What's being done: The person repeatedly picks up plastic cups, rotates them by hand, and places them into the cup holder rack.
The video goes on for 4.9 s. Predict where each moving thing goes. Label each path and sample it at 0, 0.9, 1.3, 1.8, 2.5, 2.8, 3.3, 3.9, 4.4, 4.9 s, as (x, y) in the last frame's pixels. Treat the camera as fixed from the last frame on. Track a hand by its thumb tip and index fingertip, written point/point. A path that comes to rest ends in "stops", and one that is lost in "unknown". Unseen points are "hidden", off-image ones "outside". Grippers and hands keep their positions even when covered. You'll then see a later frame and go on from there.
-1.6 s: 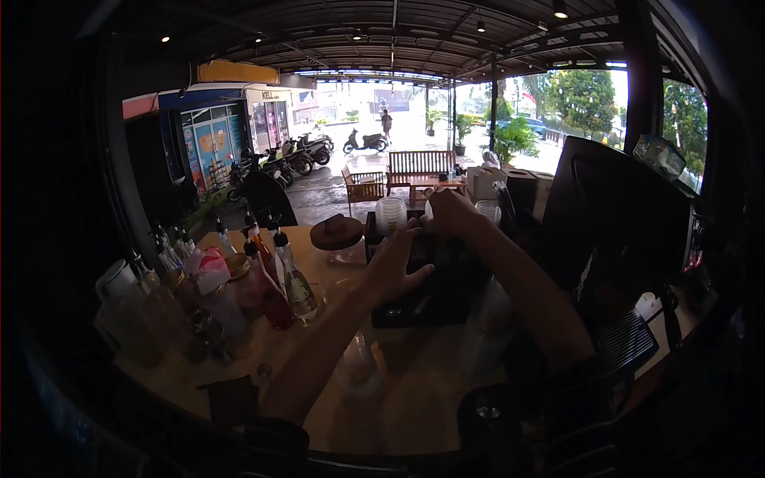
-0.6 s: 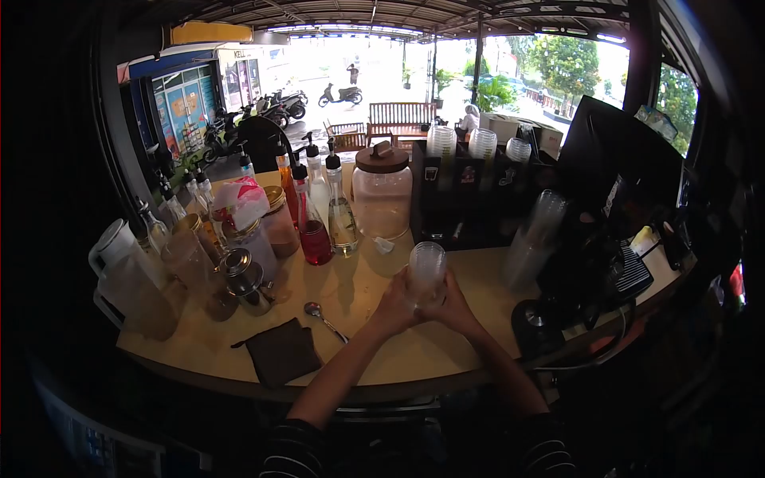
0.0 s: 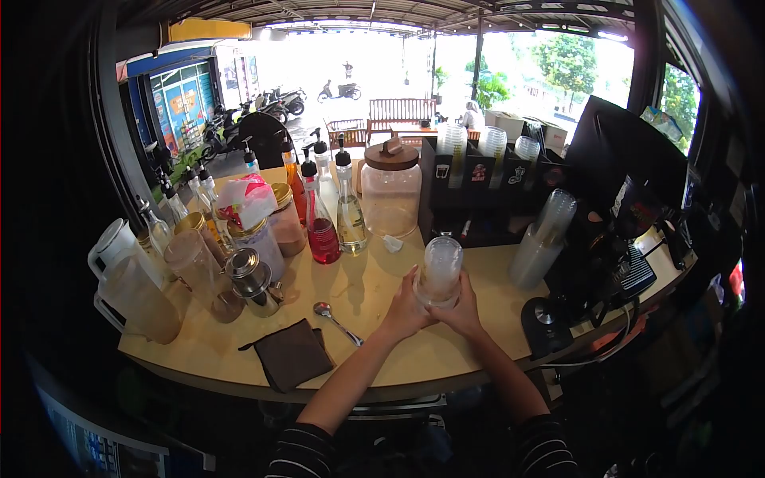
clear plastic cup: hidden (382, 283) (375, 295) (383, 298) (384, 299) (386, 299) (383, 279) (487, 246) (545, 124) (529, 132)
left hand: (444, 316)/(416, 266) (382, 310)/(354, 260) (369, 324)/(349, 276) (372, 334)/(356, 287) (375, 327)/(358, 281) (376, 325)/(360, 277) (388, 290)/(372, 257) (495, 272)/(471, 214) (510, 184)/(492, 144) (505, 203)/(493, 152)
right hand: (428, 306)/(448, 268) (427, 286)/(431, 258) (412, 305)/(399, 297) (428, 297)/(407, 290) (428, 300)/(410, 293) (428, 302)/(410, 291) (409, 320)/(400, 297) (483, 272)/(501, 208) (534, 116)/(544, 91) (522, 127)/(525, 112)

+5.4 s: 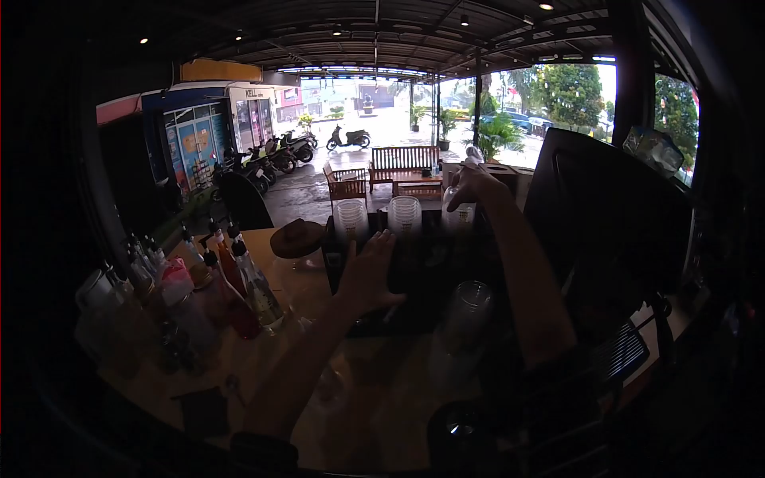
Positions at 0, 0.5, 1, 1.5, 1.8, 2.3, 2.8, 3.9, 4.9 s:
clear plastic cup: hidden hidden hidden hidden hidden hidden (359, 353) (192, 379) (204, 374)
short stack of clear plastic cups: (329, 388) (329, 388) (329, 388) (325, 375) (328, 362) (320, 372) (313, 377) hidden (304, 359)
left hand: (404, 297)/(390, 235) (406, 295)/(389, 234) (341, 334)/(337, 297) (288, 368)/(288, 352) (285, 378)/(281, 354) (290, 400)/(296, 367) (299, 408)/(289, 367) (191, 392)/(184, 355) (216, 393)/(202, 353)
right hand: (450, 212)/(454, 186) (447, 224)/(455, 195) (347, 256)/(360, 231) (301, 413)/(333, 359) (293, 398)/(318, 366) (296, 402)/(309, 377) (321, 383)/(350, 352) (218, 408)/(202, 363) (241, 413)/(251, 382)

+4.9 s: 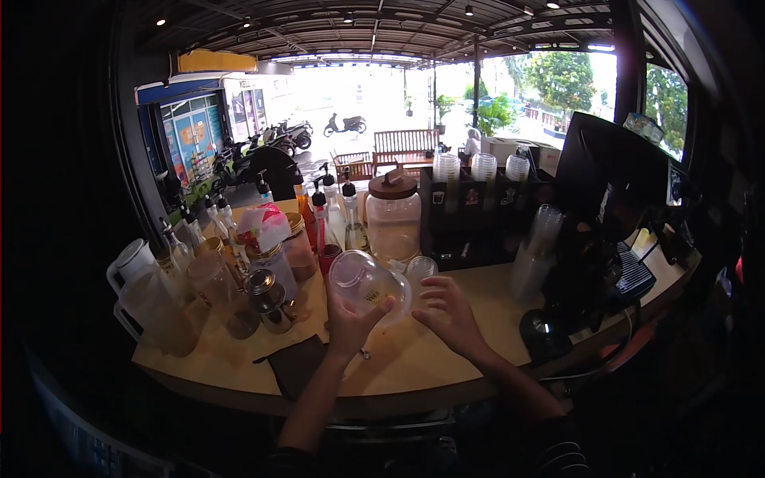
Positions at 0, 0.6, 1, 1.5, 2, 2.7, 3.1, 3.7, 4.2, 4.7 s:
clear plastic cup: (368, 287) (470, 155) (447, 158) (444, 169) stops
clear plastic cup: hidden hidden hidden hidden hidden hidden hidden hidden (475, 249) (434, 274)
short stack of clear plastic cups: (421, 278) (421, 278) (421, 278) (421, 278) (421, 278) (417, 284) (423, 276) (419, 282) (427, 294) (427, 298)
left hand: (390, 299)/(363, 268) (462, 217)/(434, 178) (451, 216)/(435, 179) (454, 216)/(438, 178) (455, 222)/(440, 189) (407, 301)/(397, 282) (405, 303)/(375, 275) (414, 312)/(392, 282) (430, 326)/(404, 295) (433, 330)/(414, 296)
right hand: (415, 314)/(418, 285) (469, 166)/(479, 124) (438, 155)/(439, 131) (439, 176)/(437, 148) (444, 179)/(447, 147) (407, 306)/(426, 276) (424, 283)/(422, 272) (405, 304)/(417, 280) (446, 278)/(482, 241) (429, 304)/(458, 250)

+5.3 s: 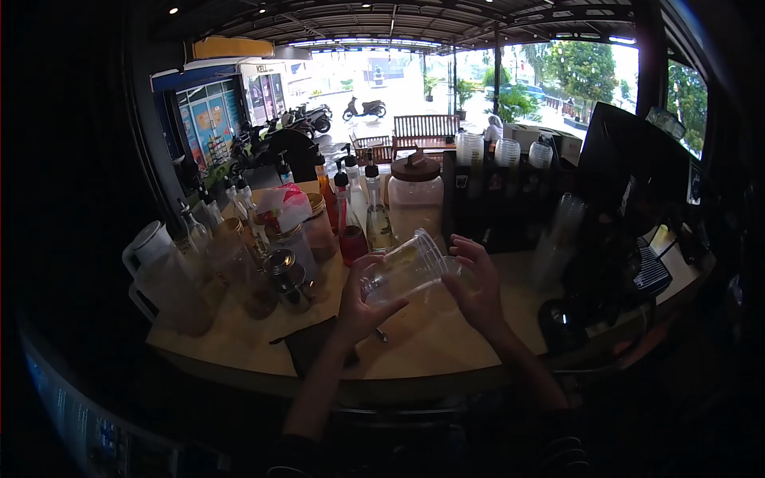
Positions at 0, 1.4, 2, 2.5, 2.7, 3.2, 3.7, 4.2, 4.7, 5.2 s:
clear plastic cup: (404, 270) (459, 247) (535, 130) (513, 142) (506, 150) stops
short stack of clear plastic cups: (443, 281) (443, 281) (443, 281) (443, 281) (443, 281) (443, 281) (443, 281) (436, 286) (425, 275) (422, 280)
left hand: (406, 299)/(384, 259) (475, 264)/(442, 221) (522, 195)/(510, 158) (518, 208)/(512, 167) (518, 207)/(513, 169) (518, 207)/(512, 170) (497, 232)/(483, 197) (457, 293)/(432, 255) (411, 302)/(399, 258) (409, 301)/(396, 262)
right hand: (442, 272)/(448, 239) (492, 272)/(506, 232) (525, 127)/(535, 100) (500, 134)/(503, 114) (497, 149)/(497, 130) (497, 159)/(496, 136) (494, 174)/(492, 156) (455, 294)/(455, 283) (460, 290)/(456, 282) (458, 288)/(448, 281)

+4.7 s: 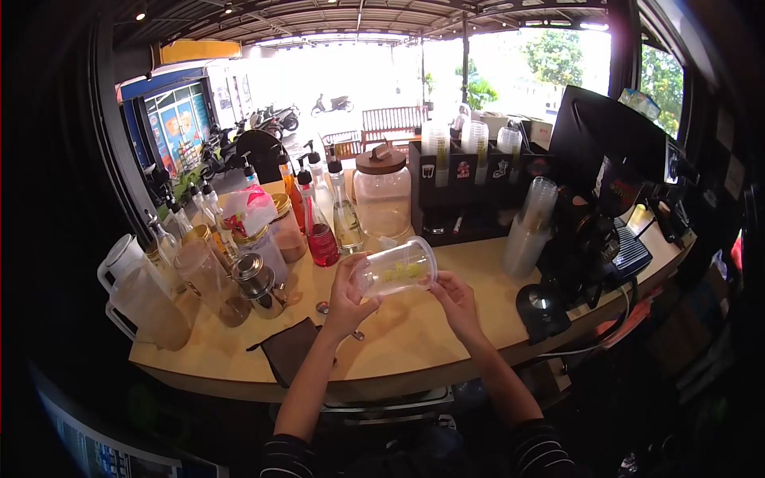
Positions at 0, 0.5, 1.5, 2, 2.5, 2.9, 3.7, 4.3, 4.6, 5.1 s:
short stack of clear plastic cups: (396, 269) (393, 275) (462, 203) (506, 126) (507, 136) stops
tall stack of clear plastic cups: (531, 227) (531, 227) (531, 227) (531, 227) (531, 227) (531, 227) (531, 227) (533, 220) (514, 225) (400, 232)
left hand: (382, 298)/(366, 255) (379, 298)/(363, 258) (479, 228)/(448, 184) (484, 181)/(473, 148) (489, 188)/(476, 147) (490, 189)/(476, 148) (528, 211)/(512, 166) (539, 252)/(514, 211) (521, 256)/(498, 219) (417, 259)/(381, 227)
right hand: (432, 283)/(427, 275) (429, 281)/(418, 275) (472, 220)/(482, 171) (499, 114)/(502, 97) (502, 126)/(503, 118) (504, 142)/(505, 128) (505, 131)/(512, 114) (531, 246)/(561, 215) (513, 254)/(527, 215) (405, 259)/(405, 222)

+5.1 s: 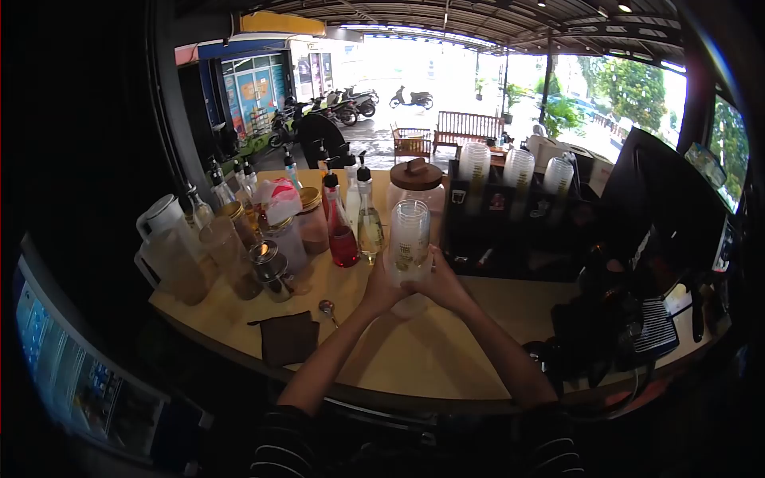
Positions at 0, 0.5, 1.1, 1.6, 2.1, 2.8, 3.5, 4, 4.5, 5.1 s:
tall stack of clear plastic cups: (409, 256) (397, 252) (398, 252) (397, 266) (393, 258) stops
clear plastic cup: hidden hidden hidden (399, 219) (340, 226) (331, 300) (349, 300) (355, 301) (363, 295) (496, 242)
left hand: (420, 287)/(394, 245) (410, 285)/(388, 246) (409, 283)/(386, 244) (412, 281)/(390, 249) (310, 252)/(285, 201) (325, 330)/(313, 287) (334, 318)/(333, 274) (344, 316)/(340, 272) (372, 311)/(368, 277) (503, 271)/(486, 212)
right hand: (403, 286)/(418, 247) (391, 281)/(407, 232) (392, 281)/(410, 239) (389, 263)/(410, 223) (376, 252)/(376, 194) (371, 280)/(358, 279) (382, 298)/(374, 281) (388, 297)/(374, 286) (391, 325)/(379, 294) (481, 256)/(509, 203)

